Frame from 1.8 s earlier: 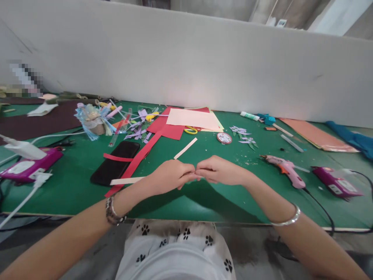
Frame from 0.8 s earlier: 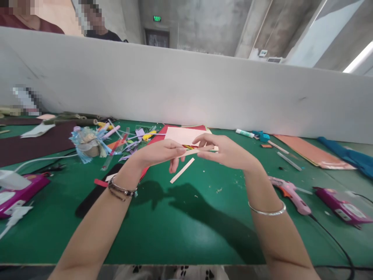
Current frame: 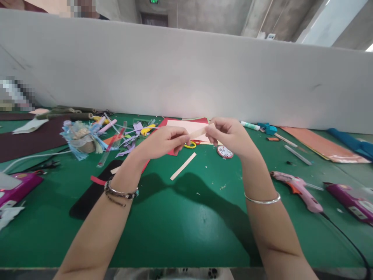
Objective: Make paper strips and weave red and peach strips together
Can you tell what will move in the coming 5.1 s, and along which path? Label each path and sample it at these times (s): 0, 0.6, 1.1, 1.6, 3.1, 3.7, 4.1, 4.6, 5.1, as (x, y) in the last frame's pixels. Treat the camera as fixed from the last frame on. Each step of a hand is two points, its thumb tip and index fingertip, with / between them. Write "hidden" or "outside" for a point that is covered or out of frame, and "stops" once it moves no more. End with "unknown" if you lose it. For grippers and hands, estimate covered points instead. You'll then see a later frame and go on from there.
long peach paper strip: (191, 136) (193, 140) (190, 142) (136, 158) (196, 143) (192, 140) (191, 143) (193, 143) (192, 136)
left hand: (191, 139)/(185, 148) (192, 141)/(182, 151) (191, 137)/(187, 151) (186, 142)/(182, 150) (193, 142)/(189, 148) (186, 139)/(181, 145) (189, 144)/(183, 154) (186, 144)/(181, 149) (169, 134)/(168, 138)
right hand: (205, 130)/(208, 139) (200, 133)/(204, 145) (193, 137)/(192, 143) (195, 141)/(192, 146) (199, 140)/(201, 148) (217, 136)/(221, 145) (199, 141)/(196, 146) (200, 141)/(201, 148) (218, 134)/(217, 140)

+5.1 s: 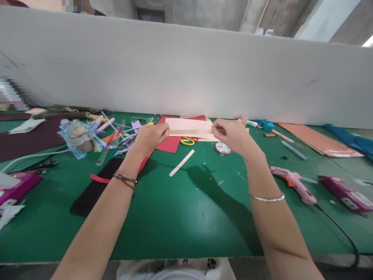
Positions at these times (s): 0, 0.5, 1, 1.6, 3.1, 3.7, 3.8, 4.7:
long peach paper strip: (190, 132) (191, 141) (195, 143) (198, 144) (192, 142) (183, 137) (180, 134) (159, 147)
left hand: (167, 130)/(166, 134) (188, 140)/(184, 147) (183, 141)/(179, 144) (193, 141)/(192, 142) (192, 146)/(187, 155) (176, 135)/(172, 144) (171, 133)/(167, 142) (188, 143)/(186, 147)
right hand: (216, 130)/(214, 136) (194, 143)/(199, 152) (206, 143)/(211, 151) (201, 144)/(210, 153) (198, 146)/(200, 152) (215, 136)/(212, 140) (224, 133)/(222, 137) (191, 144)/(196, 150)

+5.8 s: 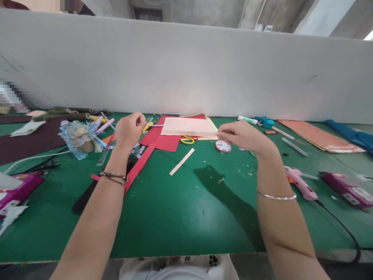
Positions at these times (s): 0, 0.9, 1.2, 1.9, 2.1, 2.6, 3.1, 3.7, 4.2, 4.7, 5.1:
long peach paper strip: (178, 132) (195, 141) (191, 140) (189, 143) (192, 143) (180, 135) (180, 131) (183, 136) (183, 136) (185, 146) (193, 145)
left hand: (147, 121)/(150, 123) (196, 143)/(190, 152) (189, 139)/(184, 147) (188, 142)/(184, 149) (191, 144)/(188, 147) (165, 133)/(165, 139) (143, 126)/(144, 130) (176, 135)/(172, 142) (159, 134)/(156, 139) (187, 137)/(186, 132) (192, 145)/(189, 153)
right hand: (218, 136)/(223, 143) (202, 145)/(207, 150) (219, 141)/(222, 145) (198, 142)/(200, 149) (193, 144)/(194, 150) (212, 137)/(219, 144) (221, 135)/(228, 142) (222, 136)/(227, 143) (226, 136)/(230, 144) (213, 143)/(216, 150) (198, 147)/(199, 151)

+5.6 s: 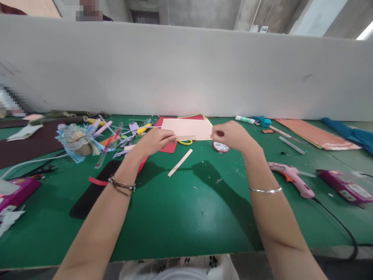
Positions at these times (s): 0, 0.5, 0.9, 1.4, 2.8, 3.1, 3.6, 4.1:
long peach paper strip: (181, 138) (182, 145) (188, 146) (176, 136) (182, 144) (194, 162) (199, 170) (195, 176)
left hand: (175, 138)/(171, 146) (182, 143)/(177, 153) (184, 146)/(180, 148) (151, 135)/(151, 140) (182, 132)/(183, 129) (165, 116)/(167, 119) (187, 131)/(189, 131) (176, 122)/(182, 124)
right hand: (219, 137)/(219, 141) (191, 145)/(197, 152) (196, 145)/(202, 153) (215, 136)/(224, 144) (178, 151)/(180, 146) (179, 162)/(185, 163) (180, 147)/(179, 150) (181, 142)/(180, 149)

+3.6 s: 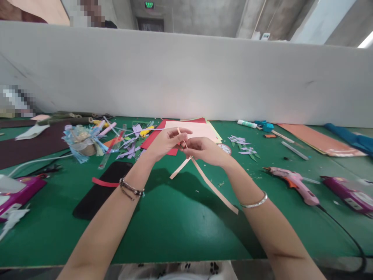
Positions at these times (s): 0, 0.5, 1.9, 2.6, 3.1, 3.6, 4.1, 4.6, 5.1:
long peach paper strip: (202, 173) (198, 179) (178, 197) (187, 195) (191, 192) (188, 180) (191, 183) (195, 171) (192, 168)
left hand: (191, 134)/(192, 134) (180, 125)/(186, 128) (191, 133)/(189, 149) (188, 131)/(183, 146) (188, 134)/(182, 146) (192, 133)/(187, 147) (188, 130)/(183, 149) (192, 134)/(187, 149) (188, 133)/(182, 146)
right hand: (183, 150)/(183, 153) (184, 145)/(183, 152) (190, 137)/(192, 147) (189, 138)/(192, 146) (190, 137)/(194, 148) (195, 133)/(197, 143) (188, 138)/(193, 149) (192, 133)/(196, 145) (190, 137)/(195, 147)

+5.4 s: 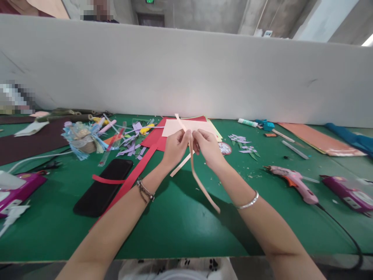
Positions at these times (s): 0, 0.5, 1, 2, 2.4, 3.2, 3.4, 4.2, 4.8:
long peach paper strip: (192, 159) (193, 157) (192, 156) (190, 152) (190, 144) (187, 134) (183, 129) (187, 127) (180, 129)

